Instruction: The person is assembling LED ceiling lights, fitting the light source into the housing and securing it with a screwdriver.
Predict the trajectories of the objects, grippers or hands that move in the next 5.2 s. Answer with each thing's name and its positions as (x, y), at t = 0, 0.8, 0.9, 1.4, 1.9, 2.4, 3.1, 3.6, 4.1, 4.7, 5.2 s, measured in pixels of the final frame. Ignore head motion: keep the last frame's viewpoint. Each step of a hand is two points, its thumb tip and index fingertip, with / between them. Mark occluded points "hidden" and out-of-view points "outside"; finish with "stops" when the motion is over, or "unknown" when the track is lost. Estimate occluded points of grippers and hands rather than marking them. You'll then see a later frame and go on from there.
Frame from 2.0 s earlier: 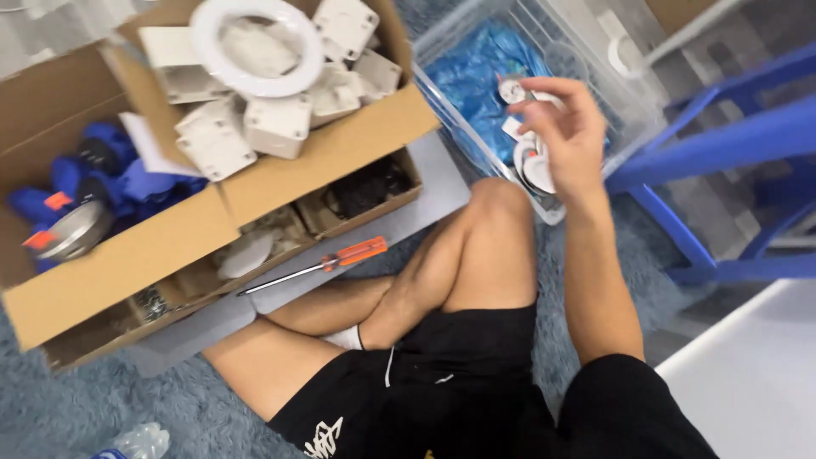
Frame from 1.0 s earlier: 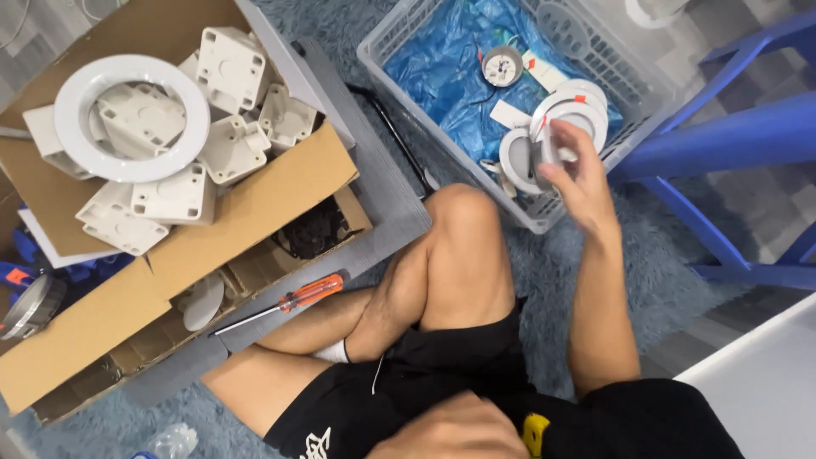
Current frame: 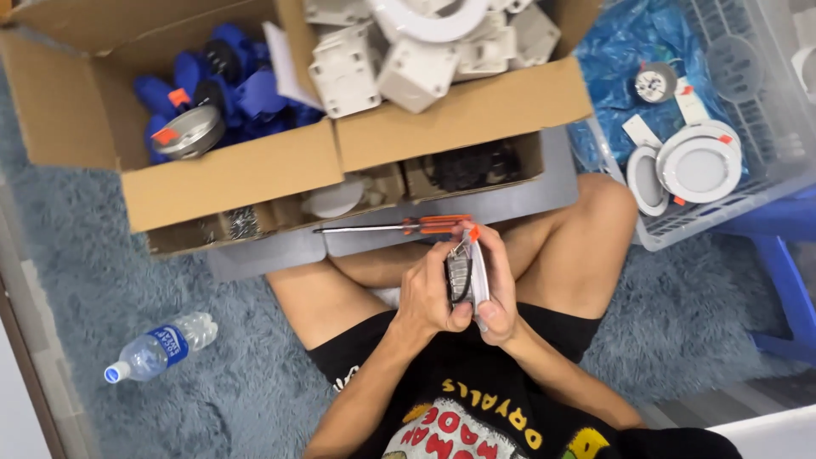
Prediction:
grey round LED housing with orange clips: (459, 272) (382, 286) (381, 282) (372, 294) (379, 298) (392, 301) (408, 304) (402, 298) (386, 300) (372, 301) (370, 306)
white light trim ring: (479, 277) (402, 284) (401, 281) (394, 298) (400, 299) (404, 309) (427, 310) (417, 291) (460, 290) (570, 175) (555, 186)
frosted white diffuser disc: hidden hidden hidden (397, 297) (402, 303) (407, 308) (430, 310) (444, 300) (460, 289) (570, 175) (555, 186)
left hand: (472, 314)/(458, 244) (378, 314)/(395, 254) (379, 306)/(393, 258) (366, 299)/(388, 274) (381, 309)/(392, 270) (367, 299)/(403, 289) (400, 307)/(420, 295) (402, 326)/(407, 273) (353, 289)/(396, 268) (336, 300)/(370, 255) (333, 304)/(371, 261)
right hand: (481, 309)/(470, 223) (390, 316)/(392, 238) (388, 318)/(387, 238) (372, 358)/(379, 253) (380, 355)/(388, 246) (396, 372)/(394, 261) (411, 372)/(416, 265) (408, 334)/(412, 252) (476, 336)/(449, 241) (639, 185)/(624, 148) (578, 210)/(621, 187)

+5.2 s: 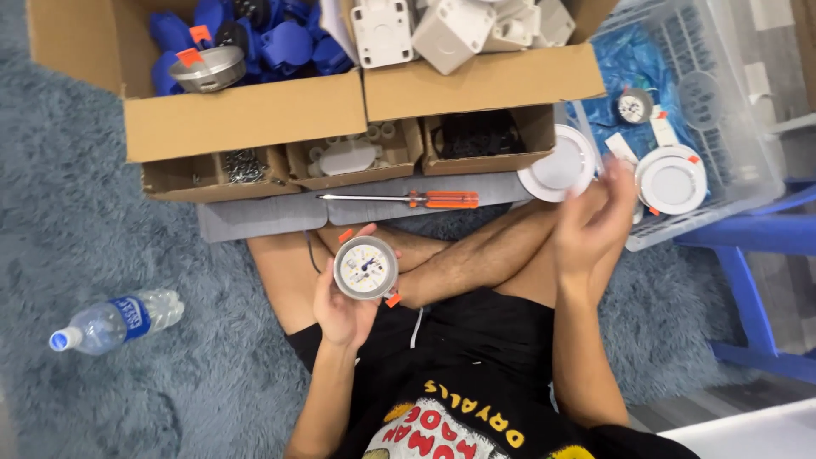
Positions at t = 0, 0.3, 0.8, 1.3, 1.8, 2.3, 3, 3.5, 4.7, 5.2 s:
grey round LED housing with orange clips: (366, 268) (368, 267) (375, 263) (384, 259) (384, 257) (386, 255) (389, 257) stops
orange-handled screwdriver: (414, 199) (414, 201) (503, 217) (508, 276) (502, 281) (502, 276) (513, 276) (507, 275) (515, 281) (513, 282)
left hand: (330, 259)/(370, 224) (326, 256)/(375, 221) (337, 256)/(381, 230) (350, 258)/(381, 220) (354, 260)/(378, 218) (365, 266)/(377, 222) (363, 267)/(380, 223) (370, 268)/(387, 224) stops
right hand: (576, 183)/(618, 161) (438, 220)/(439, 193) (549, 232)/(573, 223) (573, 291)/(612, 270) (568, 303)/(599, 291) (546, 296)/(597, 282) (566, 299)/(620, 278) (559, 299)/(614, 280) (574, 298)/(620, 269) (574, 297)/(616, 266)

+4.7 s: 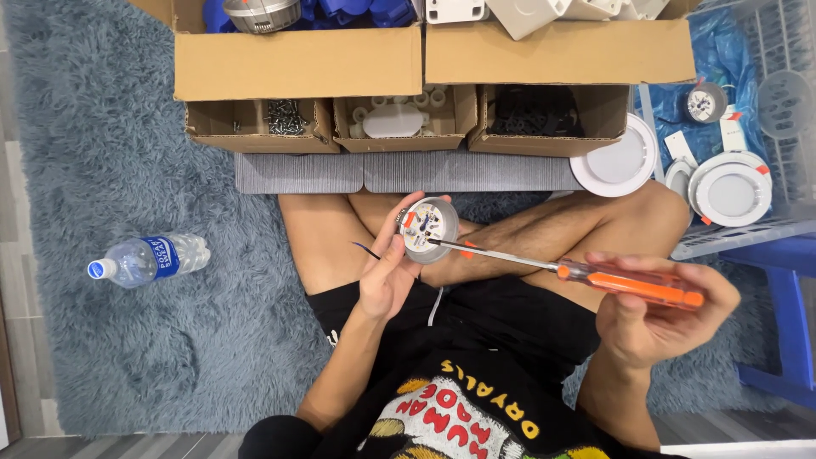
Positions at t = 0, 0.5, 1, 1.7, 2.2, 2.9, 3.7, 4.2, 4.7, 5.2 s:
grey round LED housing with orange clips: (428, 229) (432, 232) (427, 236) (436, 244) (455, 253) (462, 253) (459, 269) (458, 277) (351, 93) outside
orange-handled screwdriver: (565, 270) (562, 271) (589, 267) (678, 303) (508, 275) (525, 278) (522, 283) (515, 283) (504, 273) (525, 272)
left hand: (402, 236)/(423, 196) (406, 240)/(426, 198) (425, 257)/(418, 194) (460, 277)/(422, 212) (481, 293)/(446, 219) (483, 293)/(454, 234) (456, 314)/(449, 246) (462, 323)/(454, 252) (334, 138)/(310, 50) (456, 71)/(459, 20)
right hand: (628, 297)/(687, 272) (627, 295)/(681, 269) (662, 287)/(707, 263) (782, 314)/(785, 269) (485, 276)/(490, 252) (485, 275)/(511, 271) (483, 282)/(502, 273) (484, 282)/(494, 276) (498, 276)/(496, 254) (515, 275)/(514, 262)

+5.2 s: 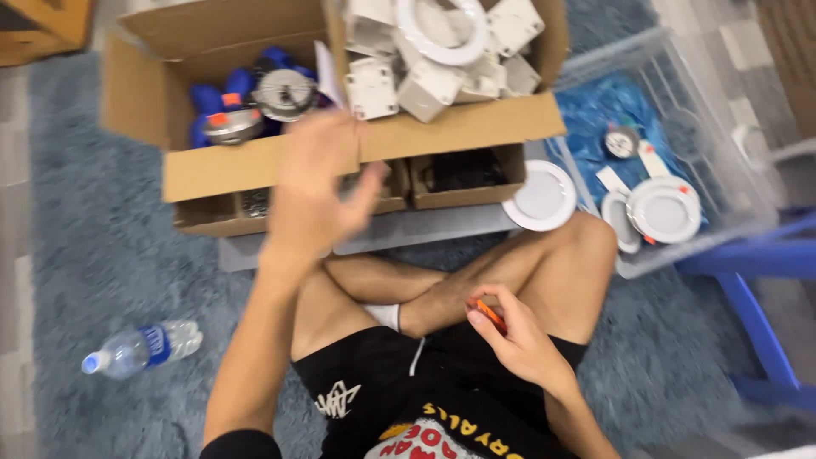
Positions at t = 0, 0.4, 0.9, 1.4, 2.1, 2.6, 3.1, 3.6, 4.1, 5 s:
white light trim ring: (541, 195) (541, 195) (546, 207) (552, 243) (488, 274) (461, 292) (451, 302) (454, 278) (457, 176) (477, 27)
frosted white diffuser disc: (541, 195) (541, 195) (545, 207) (549, 242) (474, 276) (412, 253) (371, 178) stops
orange-handled screwdriver: (482, 310) (580, 283) (580, 288) (578, 289) (530, 303) (507, 315) (500, 322) (505, 271) (487, 282) (439, 327)
left hand: (376, 159)/(369, 127) (531, 255)/(555, 224) (531, 242)/(550, 233) (539, 274)/(556, 265) (485, 306)/(480, 275) (385, 264)/(385, 261) (394, 262)/(388, 238) (427, 302)/(446, 261) (429, 218)/(427, 183) (423, 73)/(463, 56)
right hand: (473, 313)/(472, 302) (574, 246)/(576, 228) (580, 248)/(590, 236) (567, 256)/(562, 260) (498, 300)/(486, 288) (477, 317)/(460, 300) (469, 329)/(450, 309) (495, 279)/(477, 268) (484, 263)/(460, 270) (421, 319)/(414, 303)

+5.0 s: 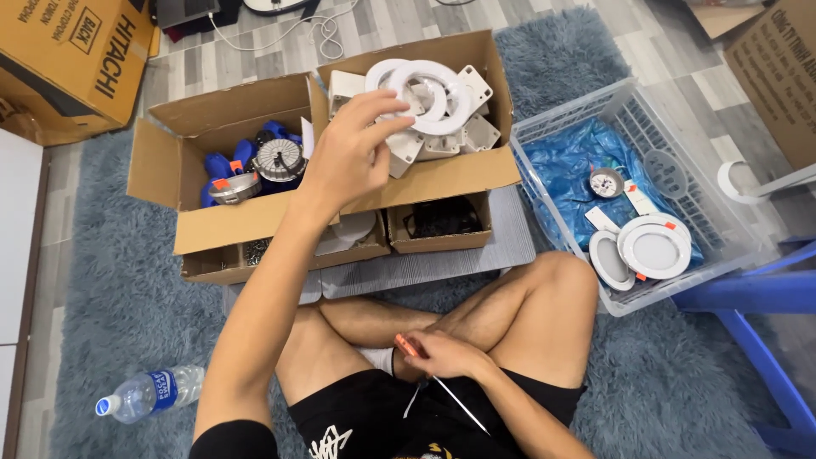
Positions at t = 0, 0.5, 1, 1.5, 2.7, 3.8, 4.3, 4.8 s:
white light trim ring: (428, 97) (473, 151) stops
grey round LED housing with orange clips: hidden hidden hidden hidden (404, 320) (341, 327) (343, 320) (346, 310)
white light trim ring: (655, 249) (655, 249) (652, 237) (653, 238) (432, 321) (407, 336) (417, 319) (424, 308)
frosted white diffuser disc: (655, 249) (655, 249) (651, 240) (650, 240) hidden hidden (385, 321) (411, 312)
left hand: (379, 137)/(410, 122) (411, 309)/(427, 312) (438, 346)/(447, 350) (460, 375)/(471, 374) (423, 340)/(403, 298) (341, 333)/(352, 310) (319, 307)/(359, 289) (321, 308)/(357, 291)
right hand: (406, 358)/(402, 343) (444, 345)/(440, 322) (634, 242)/(669, 225) (615, 244)/(663, 225) (430, 329)/(412, 279) (387, 382)/(396, 291) (423, 355)/(400, 288) (415, 317)/(412, 285)

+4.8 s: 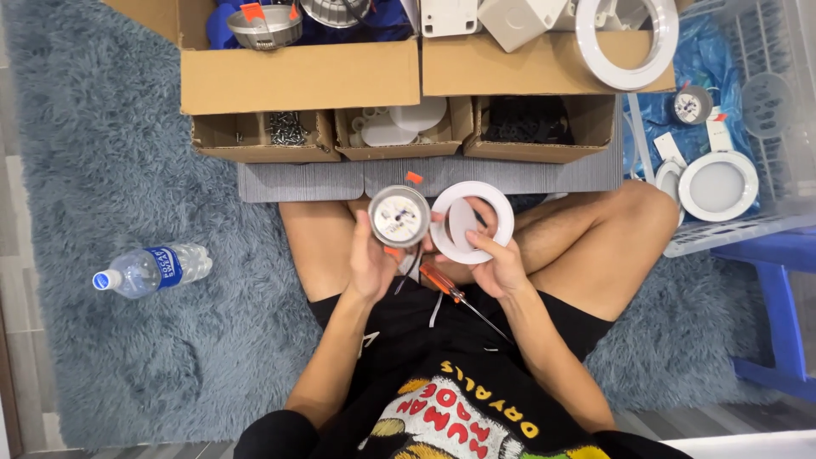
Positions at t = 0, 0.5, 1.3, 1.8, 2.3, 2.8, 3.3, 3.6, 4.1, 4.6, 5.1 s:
grey round LED housing with orange clips: (399, 215) (377, 194) (371, 187) stops
white light trim ring: (472, 222) (484, 222) (471, 233) (479, 237) (484, 240) (482, 241) (466, 251) (425, 211) (302, 16) outside outside
frosted white diffuser disc: (462, 226) (472, 225) (457, 237) (436, 233) (401, 145) (414, 115) stops
left hand: (366, 209)/(405, 193) (345, 194)/(355, 187) (354, 231)/(317, 206) (424, 244)/(425, 231) (381, 153)/(387, 164) (376, 155)/(395, 135) (430, 253)/(448, 229) (386, 216)/(388, 185) (289, 56)/outside outside outside
right hand: (470, 233)/(469, 196) (476, 233)/(481, 190) (464, 247)/(467, 205) (473, 247)/(472, 212) (477, 250)/(472, 211) (476, 251)/(470, 213) (469, 257)/(467, 231) (442, 269)/(444, 237) (426, 283)/(423, 265) (431, 282)/(428, 271) (431, 286)/(429, 264)

